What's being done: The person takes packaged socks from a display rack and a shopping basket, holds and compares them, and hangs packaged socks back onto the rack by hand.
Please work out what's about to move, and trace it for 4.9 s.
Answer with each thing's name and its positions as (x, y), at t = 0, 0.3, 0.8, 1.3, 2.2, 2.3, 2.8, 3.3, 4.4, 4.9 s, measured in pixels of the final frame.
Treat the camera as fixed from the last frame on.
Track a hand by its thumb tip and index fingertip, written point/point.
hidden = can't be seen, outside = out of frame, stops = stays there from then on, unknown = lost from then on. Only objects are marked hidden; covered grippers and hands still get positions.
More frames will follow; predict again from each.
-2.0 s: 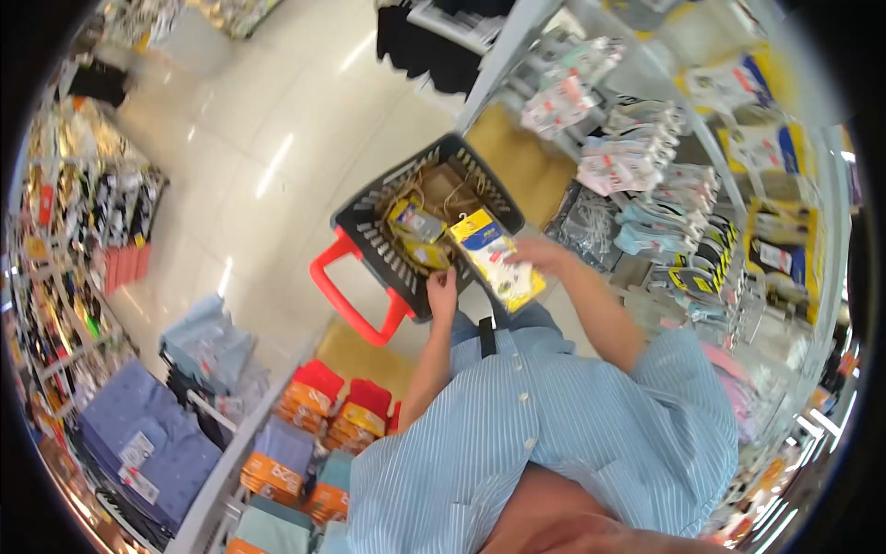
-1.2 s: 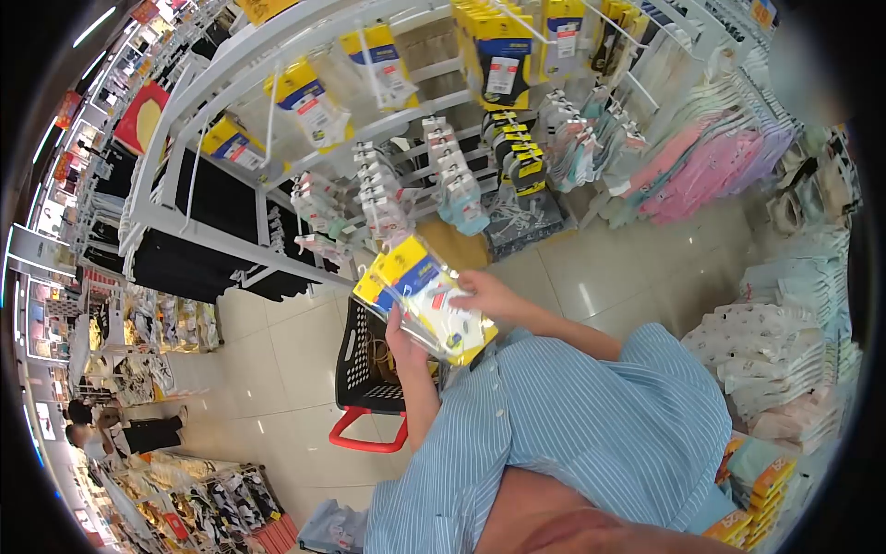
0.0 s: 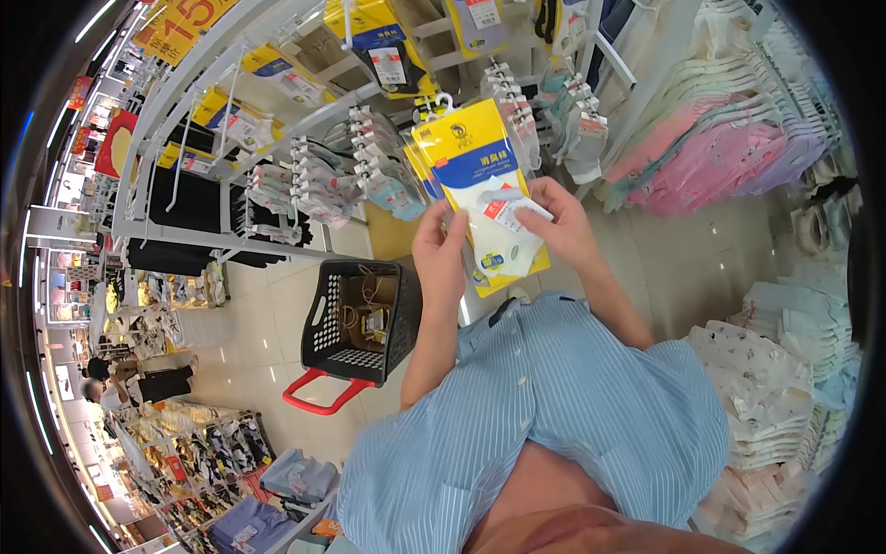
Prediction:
white socks in yellow-blue pack: (485, 197) (493, 197) (493, 201) (503, 199) (479, 173) (466, 147) (444, 71) (391, 76) (391, 95) (391, 95)
light gray socks in yellow-blue pack: (426, 173) (430, 175) (432, 175) (437, 170) (432, 221) (420, 234) (420, 258) (422, 259) (461, 184) (461, 197)
left hand: (461, 214)/(457, 199) (462, 210)/(462, 198) (468, 208)/(465, 197) (487, 209)/(472, 192) (436, 225)/(421, 210) (416, 235)/(400, 221) (413, 257)/(401, 244) (414, 259)/(404, 247) (444, 212)/(428, 189) (449, 217)/(426, 197)
right hand: (519, 211)/(518, 194) (541, 203)/(528, 193) (527, 227)/(527, 191) (534, 216)/(531, 190) (525, 177)/(518, 175) (517, 153)/(510, 150) (503, 75)/(498, 69) (433, 84)/(429, 83) (506, 189)/(489, 197) (500, 200)/(487, 202)

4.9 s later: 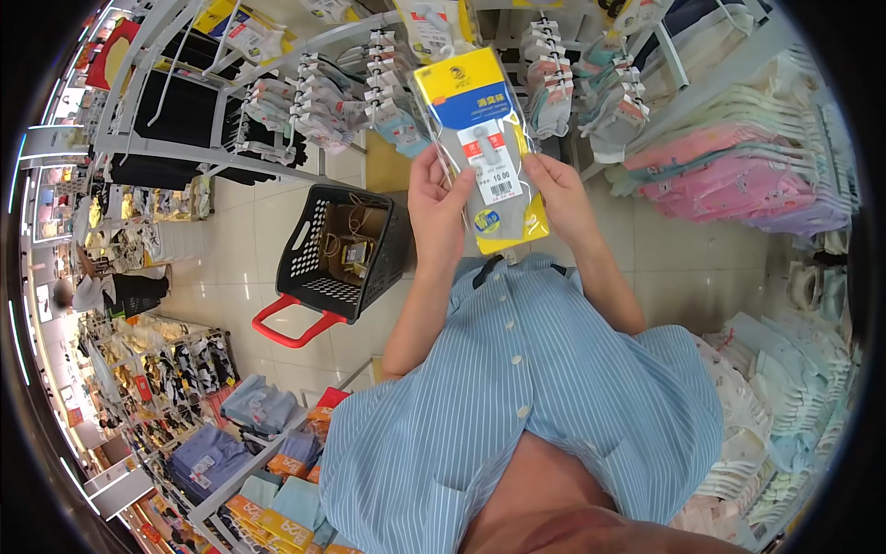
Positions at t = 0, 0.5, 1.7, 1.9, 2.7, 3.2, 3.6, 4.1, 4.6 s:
white socks in yellow-blue pack: (435, 25) (435, 25) (435, 25) (435, 25) (435, 25) (435, 25) (435, 25) (435, 25) outside
light gray socks in yellow-blue pack: (483, 151) (489, 165) (473, 155) (491, 73) (429, 23) (468, 95) (499, 118) (548, 118) (472, 32)
left hand: (466, 171)/(444, 142) (483, 181)/(452, 153) (464, 186)/(436, 155) (428, 186)/(406, 164) (406, 220)/(400, 210) (423, 213)/(422, 204) (446, 186)/(451, 182) (408, 102)/(380, 91) outside
right hand: (525, 165)/(509, 162) (512, 169)/(516, 132) (511, 179)/(506, 152) (531, 95)/(533, 70) (466, 36)/(457, 27) (507, 112)/(500, 105) (536, 136)/(527, 129) (569, 143)/(562, 136) (493, 47)/(490, 38)

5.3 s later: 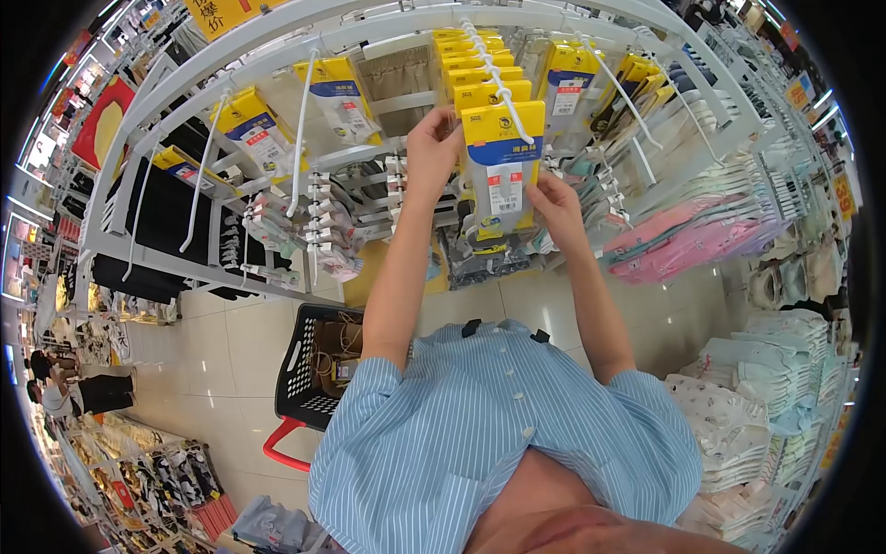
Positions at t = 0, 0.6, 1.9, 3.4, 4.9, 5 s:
light gray socks in yellow-blue pack: (504, 169) (492, 153) stops
gray socks in yellow-blue pack with straight tag: hidden hidden hidden (310, 399) (327, 373) (325, 374)
left hand: (466, 125)/(465, 117) (436, 151)/(429, 144) (460, 321)/(453, 316) (341, 429)/(343, 430) (349, 414)/(345, 411) (350, 414)/(345, 411)
right hand: (528, 189)/(522, 180) (546, 176)/(561, 157) (559, 198)/(617, 179) (461, 369)/(468, 365) (357, 361)/(362, 366) (357, 362)/(364, 363)

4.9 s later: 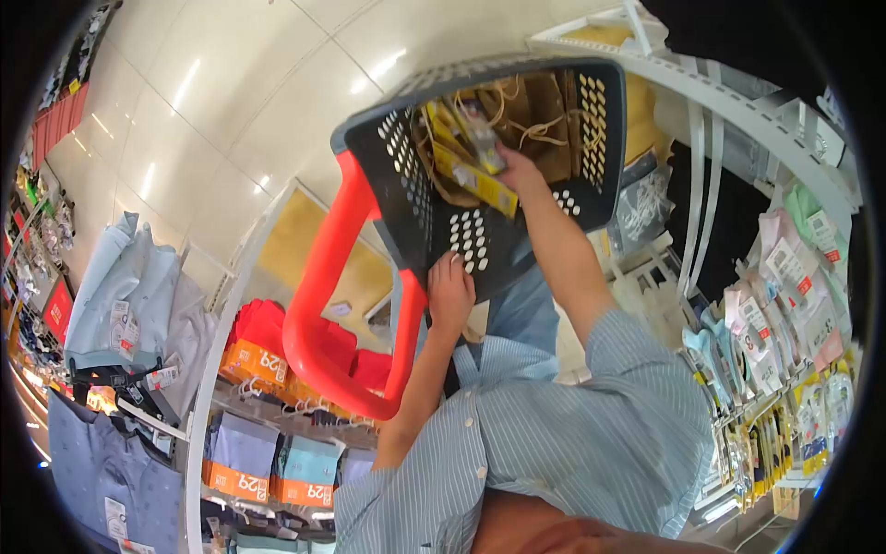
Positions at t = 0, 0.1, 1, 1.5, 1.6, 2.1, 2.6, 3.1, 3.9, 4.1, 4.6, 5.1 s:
gray socks in yellow-blue pack with slanted tag: hidden hidden hidden hidden hidden outside outside (622, 539) (622, 535) (630, 541) (676, 545) (687, 552)
gray socks in yellow-blue pack with straight tag: (479, 134) (479, 136) (497, 201) (612, 517) outside outside outside outside outside outside outside outside
black socks in yellow-blue pack: hidden hidden hidden (636, 314) (671, 363) (712, 461) (683, 502) (670, 521) hidden hidden hidden (768, 484)
left hand: (463, 274)/(462, 261) (462, 271)/(461, 258) (467, 272)/(464, 261) (507, 357)/(534, 329) (531, 405)/(568, 371) (572, 524)/(618, 494) outside/(671, 535) (644, 528)/(659, 505) (643, 533)/(661, 505) (650, 536)/(666, 510) (694, 525)/(719, 487) (704, 523)/(720, 494)
right hand: (495, 141)/(485, 146) (498, 147)/(495, 152) (513, 190)/(523, 182) (642, 412)/(649, 393) (643, 437)/(650, 418) (631, 498)/(642, 483) (616, 520)/(617, 513) (617, 526)/(614, 521) (628, 500)/(627, 496) (636, 494)/(638, 488) (678, 503)/(683, 491) (694, 508)/(689, 499)

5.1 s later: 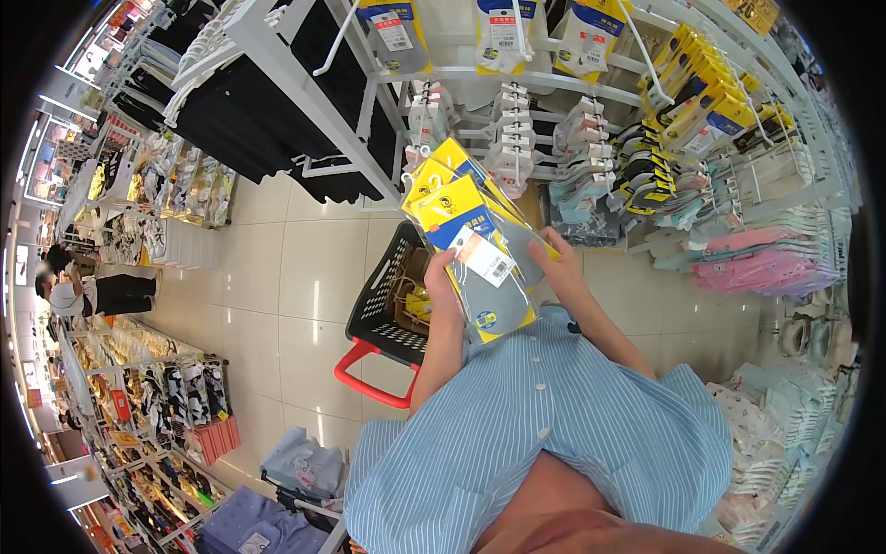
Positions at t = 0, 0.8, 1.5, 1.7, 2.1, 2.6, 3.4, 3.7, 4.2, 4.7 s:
gray socks in yellow-blue pack with slanted tag: (473, 260) (425, 276) (427, 81) (396, 56) (386, 48) (348, 85) stops
gray socks in yellow-blue pack with straight tag: (507, 226) (370, 203) (381, 273) (377, 275) (374, 291) (365, 264) (386, 245) (385, 244) (403, 219) (404, 208)
black socks in yellow-blue pack: (473, 169) (351, 180) (351, 217) (348, 227) (344, 242) (345, 231) (346, 210) (344, 211) (359, 240) (391, 242)
left hand: (448, 252)/(462, 234) (407, 267)/(408, 245) (386, 273)/(365, 257) (384, 283)/(363, 266) (380, 297)/(359, 281) (388, 265)/(333, 245) (400, 247)/(368, 225) (398, 245)/(373, 225) (373, 255)/(357, 240) (399, 258)/(390, 243)
right hand: (530, 245)/(533, 251) (494, 279)/(493, 264) (485, 110)/(488, 98) (455, 84)/(460, 72) (423, 81)/(428, 69) (417, 243)/(417, 219) (441, 244)/(448, 225) (441, 244)/(448, 230) (467, 214)/(472, 200) (467, 208)/(472, 192)

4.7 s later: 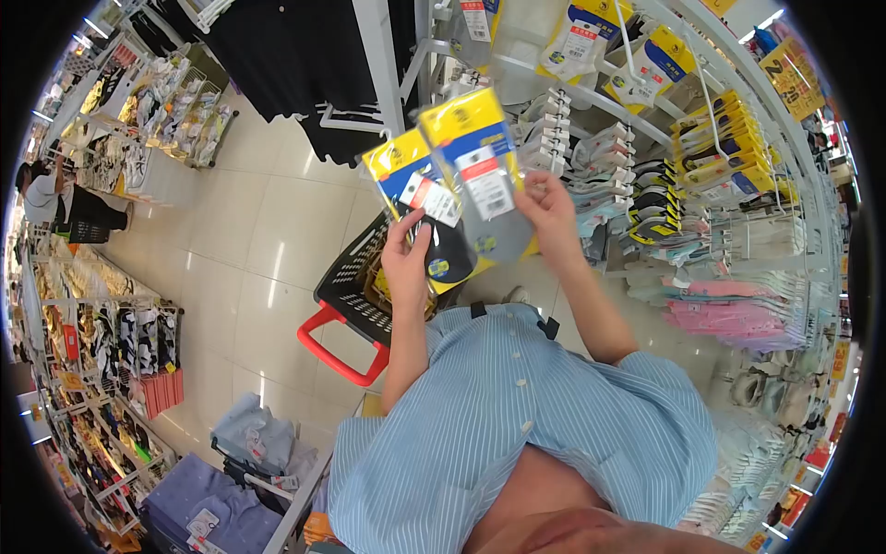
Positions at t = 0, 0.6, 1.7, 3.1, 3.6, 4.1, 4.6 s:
gray socks in yellow-blue pack with straight tag: (482, 177) (488, 46) outside stops
black socks in yellow-blue pack: (425, 212) (417, 228) (462, 191) (455, 199) (519, 96) (495, 63) (466, 46)
left hand: (430, 231)/(423, 213) (415, 252)/(404, 231) (423, 206)/(402, 178) (436, 218)/(429, 189) (431, 220)/(426, 200) (409, 252)/(406, 237) (418, 267)/(415, 258)
right hand: (517, 197)/(524, 182) (518, 68)/(529, 57) (490, 237)/(480, 220) (495, 243)/(490, 216) (543, 149)/(543, 130) (524, 112)/(524, 95) (487, 97)/(486, 86)

